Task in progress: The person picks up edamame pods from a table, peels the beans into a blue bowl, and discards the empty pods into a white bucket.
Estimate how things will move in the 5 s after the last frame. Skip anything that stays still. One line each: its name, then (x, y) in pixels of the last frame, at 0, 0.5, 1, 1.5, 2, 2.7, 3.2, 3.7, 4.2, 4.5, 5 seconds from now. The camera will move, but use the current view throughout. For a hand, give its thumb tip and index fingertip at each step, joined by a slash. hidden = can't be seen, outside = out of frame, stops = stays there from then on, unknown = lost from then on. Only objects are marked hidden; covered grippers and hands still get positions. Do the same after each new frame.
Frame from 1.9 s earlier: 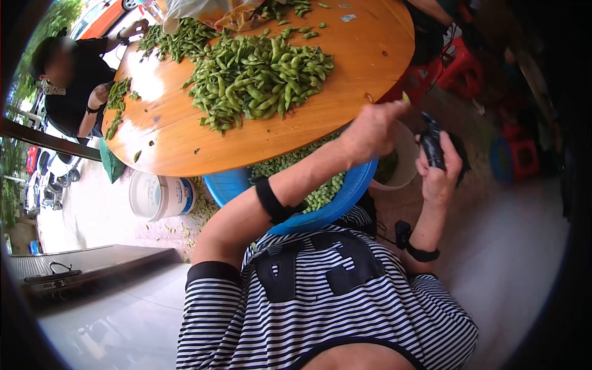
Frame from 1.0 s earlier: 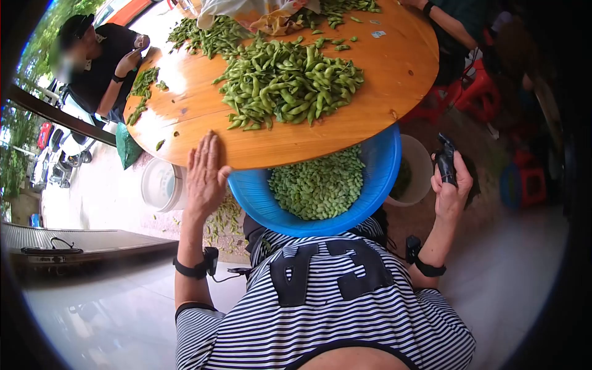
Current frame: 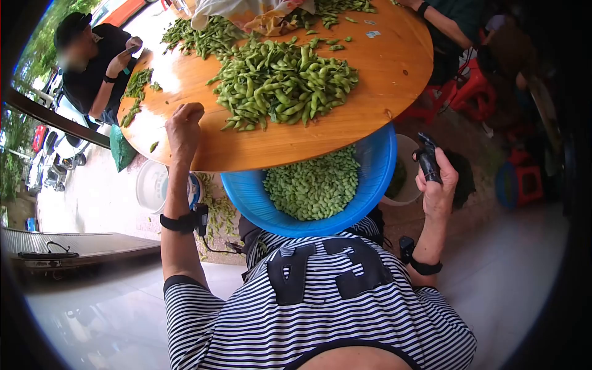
black handheld shelling tool: (428, 160) (422, 161) (367, 174) (356, 174) (357, 181) (347, 181) (344, 181) (350, 181) (359, 177) stops
green edamame pod: hidden (240, 119) (291, 136) (338, 155) (337, 167) (331, 165) (328, 162) (332, 161) (341, 160) stops
left hand: (198, 112)/(200, 108) (235, 123)/(237, 112) (287, 143)/(290, 131) (332, 168)/(329, 164) (327, 173)/(323, 166) (328, 167)/(338, 160) (322, 161)/(338, 153) (332, 166)/(344, 162) (332, 169)/(335, 175) (333, 167)/(332, 173) (334, 166)/(331, 170)
right hand: (425, 163)/(419, 152) (420, 165)/(415, 149) (366, 180)/(357, 166) (359, 183)/(344, 179) (373, 181)/(343, 169) (348, 190)/(344, 170) (341, 197)/(342, 169) (349, 190)/(348, 169) (357, 187)/(351, 172) (360, 188)/(346, 185) (359, 185)/(344, 183)

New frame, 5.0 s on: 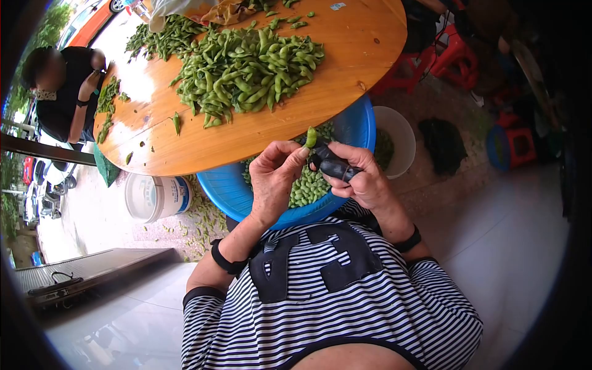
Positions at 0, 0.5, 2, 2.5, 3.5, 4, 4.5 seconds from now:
black handheld shelling tool: (332, 163) (328, 165) (432, 129) (349, 143) (322, 167) (326, 164) (321, 170)
green edamame pod: (311, 139) (302, 148) hidden hidden hidden hidden hidden
green edamame pod: (176, 122) (176, 122) (177, 124) (203, 130) (298, 160) (303, 161) (303, 158)
left hand: (304, 150)/(302, 155) (302, 153)/(300, 163) (171, 125)/(167, 124) (205, 138)/(204, 136) (294, 165)/(287, 163) (297, 165)/(289, 158) (301, 159)/(301, 161)
right hand: (335, 167)/(318, 167) (328, 178)/(319, 155) (433, 127)/(438, 116) (348, 153)/(338, 133) (332, 178)/(311, 173) (335, 176)/(313, 167) (324, 179)/(312, 155)

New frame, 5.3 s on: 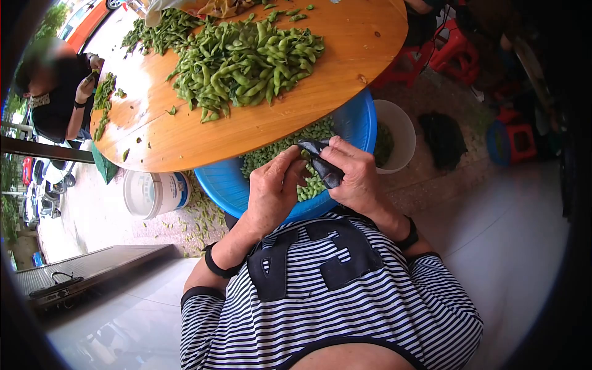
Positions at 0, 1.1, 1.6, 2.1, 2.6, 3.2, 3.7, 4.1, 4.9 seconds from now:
black handheld shelling tool: (323, 166) (344, 142) (423, 120) (319, 157) (319, 156) (343, 146) (408, 112) (417, 116) (328, 139)
green edamame pod: (304, 154) (323, 138) hidden hidden hidden hidden hidden hidden hidden
green edamame pod: (212, 117) (212, 117) (211, 115) (294, 146) (297, 148) (330, 143) (393, 122) hidden hidden
green edamame pod: hidden hidden hidden hidden hidden hidden hidden (183, 119) (196, 119)
left hand: (299, 166)/(300, 150) (293, 169)/(297, 165) (209, 122)/(210, 114) (291, 150)/(293, 155) (293, 152)/(289, 157) (284, 166)/(281, 165) (234, 124)/(233, 112) (183, 130)/(178, 130) (253, 110)/(242, 92)
right hand: (324, 168)/(318, 150) (337, 143)/(336, 135) (421, 125)/(426, 106) (322, 174)/(302, 150) (328, 169)/(304, 157) (343, 154)/(337, 137) (403, 120)/(405, 107) (417, 120)/(419, 104) (334, 153)/(313, 136)

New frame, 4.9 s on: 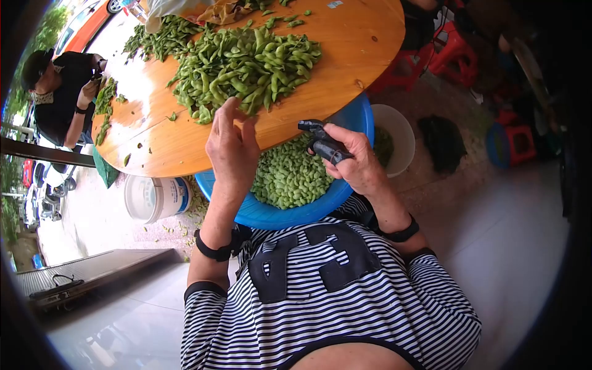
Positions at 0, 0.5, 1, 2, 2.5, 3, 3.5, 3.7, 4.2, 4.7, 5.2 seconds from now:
black handheld shelling tool: (325, 144) (324, 150) (318, 157) (319, 160) (324, 159) (318, 165) (316, 167) (329, 155) (423, 128) (416, 130) (413, 130)
green edamame pod: (195, 126) (205, 126) (293, 142) (293, 145) (300, 150) (295, 149) (295, 154) (307, 144) hidden hidden hidden
left hand: (251, 117)/(240, 99) (203, 135)/(201, 128) (293, 153)/(284, 153) (288, 151)/(286, 147) (290, 147)/(303, 156) (288, 148)/(300, 147) (290, 152)/(300, 143) (298, 157)/(309, 147) (257, 145)/(253, 125) (157, 131)/(152, 121) (178, 127)/(175, 123)
right hand: (331, 159)/(309, 142) (327, 165)/(307, 152) (323, 170)/(307, 164) (324, 170)/(310, 148) (327, 166)/(312, 153) (319, 174)/(312, 152) (317, 170)/(311, 153) (329, 162)/(323, 145) (425, 130)/(427, 113) (418, 133)/(420, 114) (414, 137)/(415, 115)

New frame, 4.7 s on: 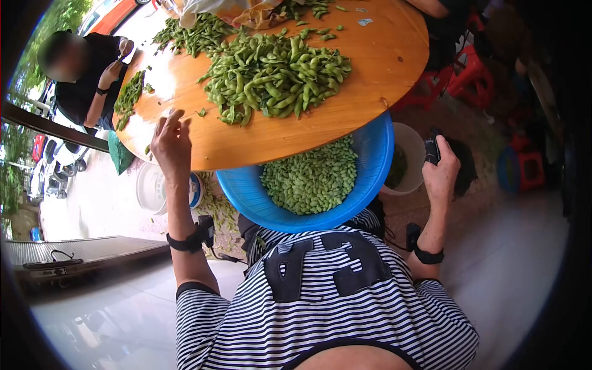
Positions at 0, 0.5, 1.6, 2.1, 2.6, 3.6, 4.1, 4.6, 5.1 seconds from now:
black handheld shelling tool: (432, 150) (429, 150) (352, 164) (357, 167) (355, 168) (364, 171) (352, 173) (354, 177) (355, 177)
green edamame pod: hidden (209, 114) (333, 148) (336, 154) (335, 155) (341, 166) (334, 148) (333, 158) (328, 160)
left hand: (187, 124)/(182, 113) (208, 123)/(205, 118) (329, 158)/(325, 156) (326, 160)/(328, 161) (327, 165)/(331, 157) (332, 173)/(338, 168) (331, 159)/(325, 159) (329, 165)/(326, 151) (330, 167)/(333, 160)
right hand: (434, 153)/(437, 135) (430, 157)/(432, 136) (356, 174)/(341, 166) (364, 170)/(345, 165) (358, 184)/(345, 161) (376, 173)/(351, 164) (356, 183)/(338, 175) (362, 179)/(340, 167) (352, 183)/(344, 170)

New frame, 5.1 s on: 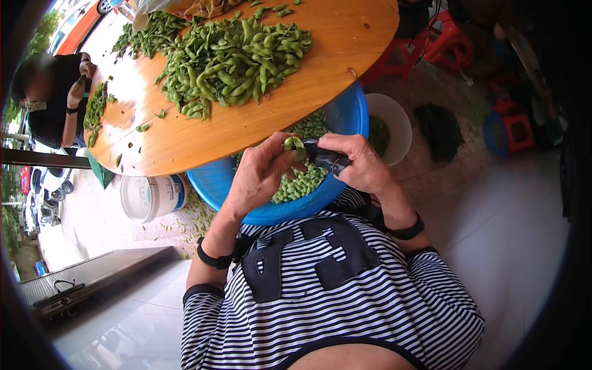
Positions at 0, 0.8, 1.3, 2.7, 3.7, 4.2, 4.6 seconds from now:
black handheld shelling tool: (327, 158) (326, 154) (320, 156) (420, 116) (315, 152) stops
green edamame pod: (294, 144) (308, 167) (289, 160) hidden hidden hidden hidden
small green edamame pod: (142, 128) (142, 128) (142, 128) (140, 127) (288, 140) (292, 144) (289, 146)
left hand: (297, 152)/(300, 143) (300, 160)/(304, 158) (303, 164)/(308, 158) (137, 130)/(136, 125) (286, 144)/(287, 145) (299, 147)/(297, 152) (291, 147)/(297, 149)
right hand: (325, 165)/(313, 152) (326, 160)/(317, 140) (321, 162)/(310, 145) (422, 125)/(424, 102) (318, 170)/(301, 156) (317, 160)/(306, 140) (318, 165)/(307, 144)

